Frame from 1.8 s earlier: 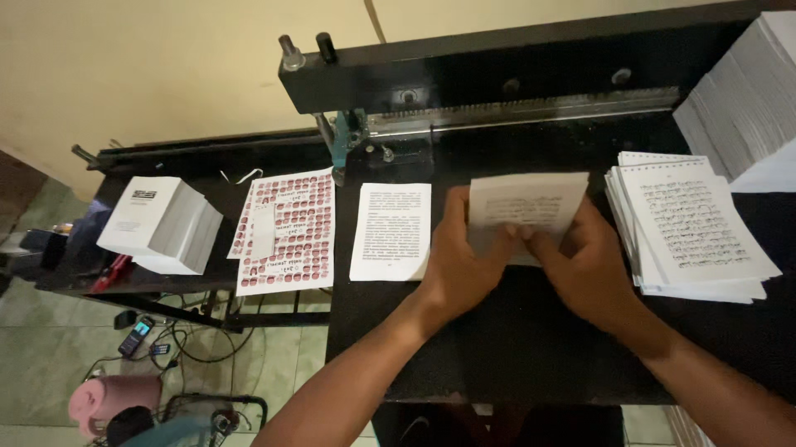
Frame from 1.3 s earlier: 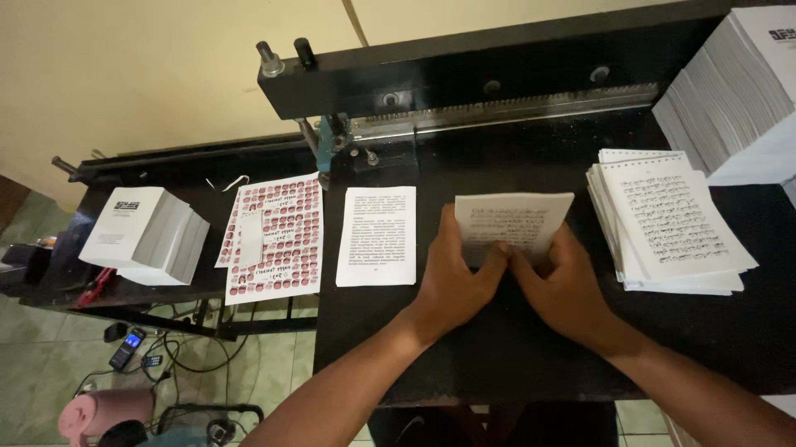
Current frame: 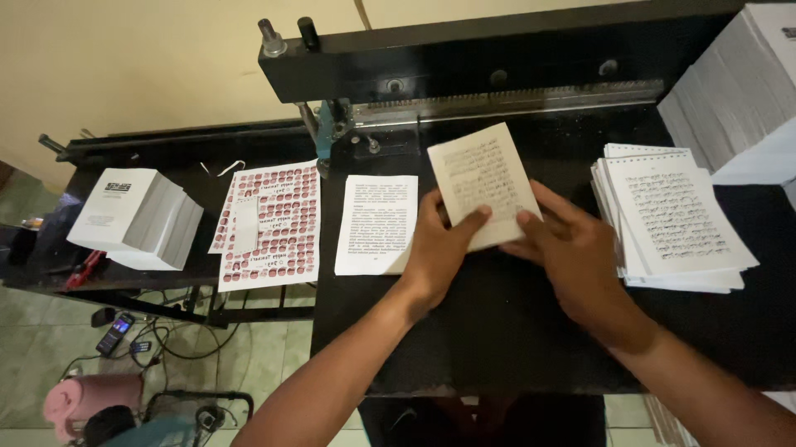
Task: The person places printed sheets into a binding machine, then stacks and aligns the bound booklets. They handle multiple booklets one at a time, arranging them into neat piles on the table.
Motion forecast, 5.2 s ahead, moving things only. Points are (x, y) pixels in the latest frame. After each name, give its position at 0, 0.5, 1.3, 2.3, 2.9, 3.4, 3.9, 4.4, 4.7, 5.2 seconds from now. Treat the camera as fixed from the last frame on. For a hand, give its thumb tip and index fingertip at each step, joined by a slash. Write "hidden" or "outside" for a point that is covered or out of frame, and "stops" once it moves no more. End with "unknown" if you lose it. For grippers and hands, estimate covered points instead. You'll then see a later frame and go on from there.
bundle of printed sheets: (484, 186) (460, 147) (458, 145) (540, 206) (689, 213) (682, 206) stops
bundle of printed sheets: (377, 223) (377, 223) (377, 223) (377, 223) (377, 223) (377, 223) (377, 221) (376, 218) (456, 124) (500, 186)
left hand: (487, 209)/(454, 198) (480, 215)/(455, 202) (491, 234)/(475, 204) (507, 230)/(497, 212) (529, 258)/(532, 239) (547, 335)/(568, 292) (548, 335)/(571, 322) (540, 332)/(566, 318) (502, 247)/(523, 259) (489, 206)/(482, 175)
right hand: (519, 219)/(526, 189) (482, 167)/(493, 152) (482, 158)/(491, 142) (571, 258)/(582, 220) (605, 306)/(648, 224) (390, 292)/(374, 253) (381, 273)/(374, 262) (384, 258)/(372, 254) (513, 154)/(503, 137) (537, 231)/(545, 174)

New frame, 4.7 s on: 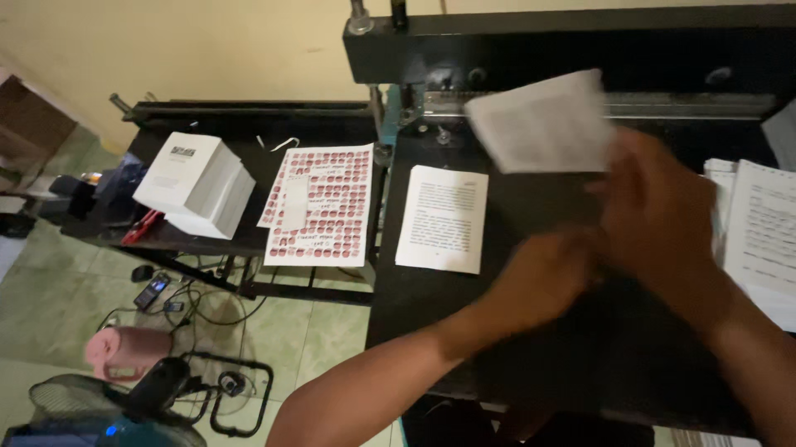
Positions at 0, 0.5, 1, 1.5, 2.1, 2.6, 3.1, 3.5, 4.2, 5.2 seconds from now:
bundle of printed sheets: (544, 123) (594, 193) (601, 222) (608, 227) (596, 226) (610, 215) (614, 231) (589, 216) (541, 156) (534, 140)
left hand: (593, 259)/(610, 274) (600, 213)/(587, 179) (600, 241)/(589, 219) (607, 258)/(594, 232) (533, 220)/(514, 174) (597, 238)/(590, 201) (593, 253)/(584, 232) (578, 227)/(568, 200) (539, 209)/(514, 216) (556, 209)/(524, 212)
right hand: (623, 161)/(608, 141) (652, 247)/(660, 185) (602, 256)/(615, 222) (607, 265)/(629, 218) (634, 270)/(641, 239) (607, 262)/(609, 221) (634, 259)/(617, 191) (648, 276)/(669, 213) (571, 186)/(582, 166) (559, 164)/(571, 149)

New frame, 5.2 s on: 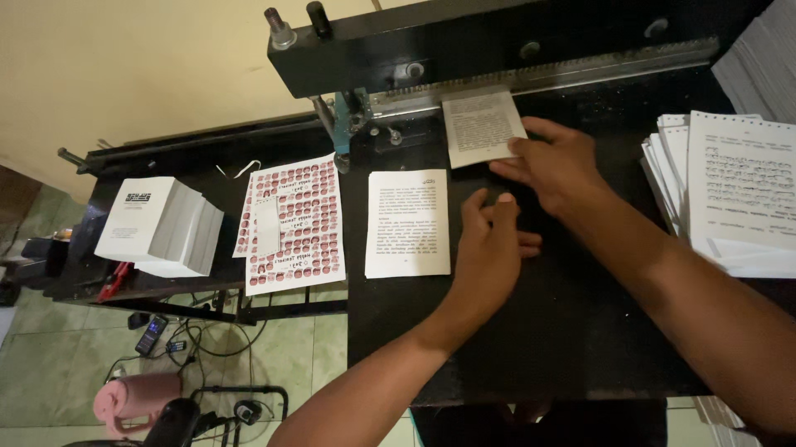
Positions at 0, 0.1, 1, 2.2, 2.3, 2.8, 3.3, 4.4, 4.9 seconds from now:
bundle of printed sheets: (484, 127) (486, 126) (485, 126) outside outside (671, 197) stops
left hand: (507, 200)/(483, 204) (509, 198)/(487, 201) (529, 207)/(501, 204) (566, 231)/(554, 212) (566, 234)/(561, 217) (611, 338)/(619, 316) (609, 340)/(616, 315) (601, 338)/(621, 324) (601, 343)/(616, 333)
right hand: (512, 147)/(523, 128) (514, 145)/(522, 127) (514, 149)/(526, 127) outside outside (488, 275)/(472, 236) (428, 280)/(411, 258) (437, 262)/(411, 253) (430, 262)/(414, 252)

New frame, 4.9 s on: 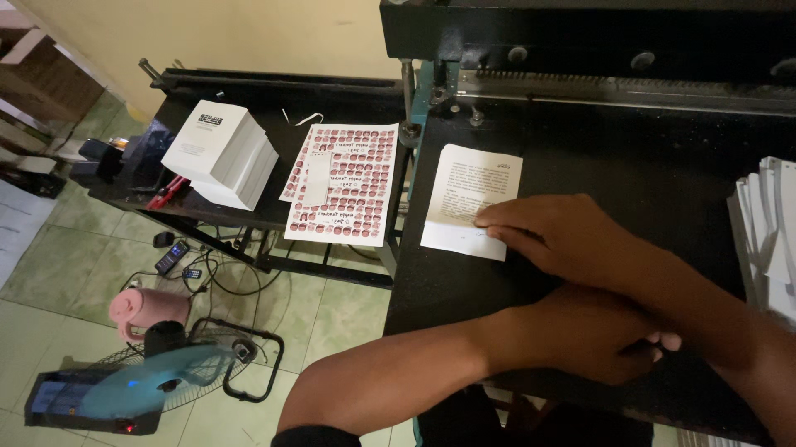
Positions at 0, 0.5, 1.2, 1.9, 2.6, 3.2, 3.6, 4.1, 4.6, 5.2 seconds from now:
bundle of printed sheets: (474, 199) (474, 199) (607, 200) (654, 221) (663, 206) (649, 212) (655, 210) (666, 226) (624, 216) (579, 137)
left hand: (651, 362)/(668, 357) (652, 363)/(673, 353) (615, 194)/(612, 174) (656, 243)/(634, 216) (577, 189)/(555, 156) (598, 206)/(578, 167) (656, 239)/(642, 198) (643, 254)/(636, 228) (625, 219)/(618, 203) (589, 198)/(559, 201)
right hand: (497, 242)/(480, 230) (504, 242)/(480, 234) (627, 301)/(622, 265) (640, 254)/(672, 219) (716, 254)/(721, 231) (698, 254)/(703, 231) (662, 251)/(691, 205) (698, 255)/(676, 196) (694, 273)/(700, 229) (614, 168)/(630, 152)

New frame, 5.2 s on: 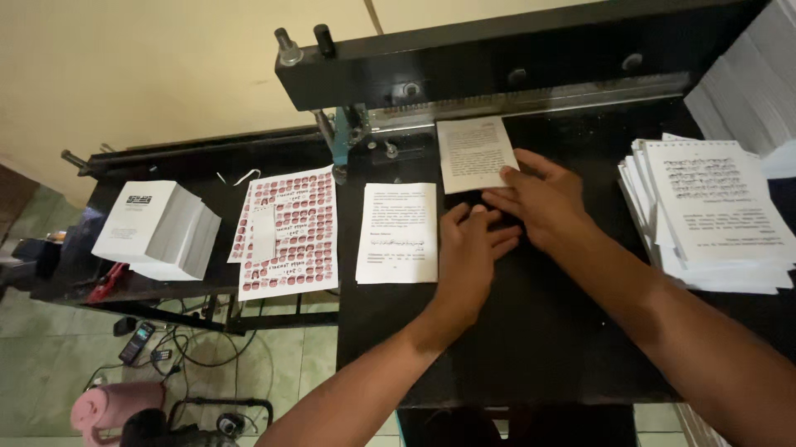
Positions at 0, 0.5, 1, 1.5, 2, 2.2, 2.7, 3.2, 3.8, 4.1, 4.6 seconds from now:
bundle of printed sheets: (478, 153) (475, 145) (474, 146) (473, 144) (473, 145) (471, 145) (472, 142) (522, 204) (783, 148) (725, 194) (720, 198)
left hand: (482, 211)/(468, 215) (488, 214)/(470, 213) (491, 219)/(477, 213) (501, 213)/(483, 208) (513, 222)/(496, 208) (511, 226)/(495, 211) (497, 225)/(488, 212) (516, 223)/(493, 210) (542, 247)/(532, 228) (564, 288)/(579, 278) (581, 333)/(598, 305)
right hand: (505, 177)/(519, 158) (503, 161)/(515, 145) (499, 168)/(509, 153) (499, 160)/(508, 145) (501, 163)/(512, 145) (497, 162)/(507, 146) (501, 161)/(506, 146) (569, 248)/(584, 210) (775, 233)/outside (613, 229)/(637, 186) (401, 250)/(384, 184)

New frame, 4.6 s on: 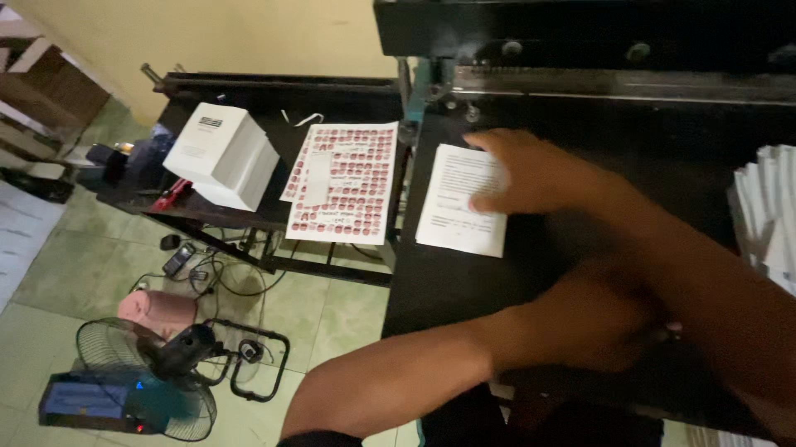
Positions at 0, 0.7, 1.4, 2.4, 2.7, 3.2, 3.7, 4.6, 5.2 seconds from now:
bundle of printed sheets: (464, 200) (513, 222) (562, 230) (581, 211) (570, 197) (545, 232) (548, 233) (573, 140) (571, 129)
left hand: (662, 340)/(689, 316) (515, 238)/(480, 182) (566, 266)/(551, 242) (490, 228)/(476, 210) (517, 238)/(494, 210) (544, 261)/(527, 239) (542, 260)/(524, 233) (549, 181)/(518, 159) (555, 179)/(532, 155)
right hand: (477, 216)/(470, 144) (525, 242)/(530, 224) (569, 263)/(589, 239) (634, 255)/(637, 233) (624, 239)/(632, 225) (608, 254)/(664, 144) (621, 249)/(636, 164) (607, 164)/(621, 154) (604, 148)/(612, 139)

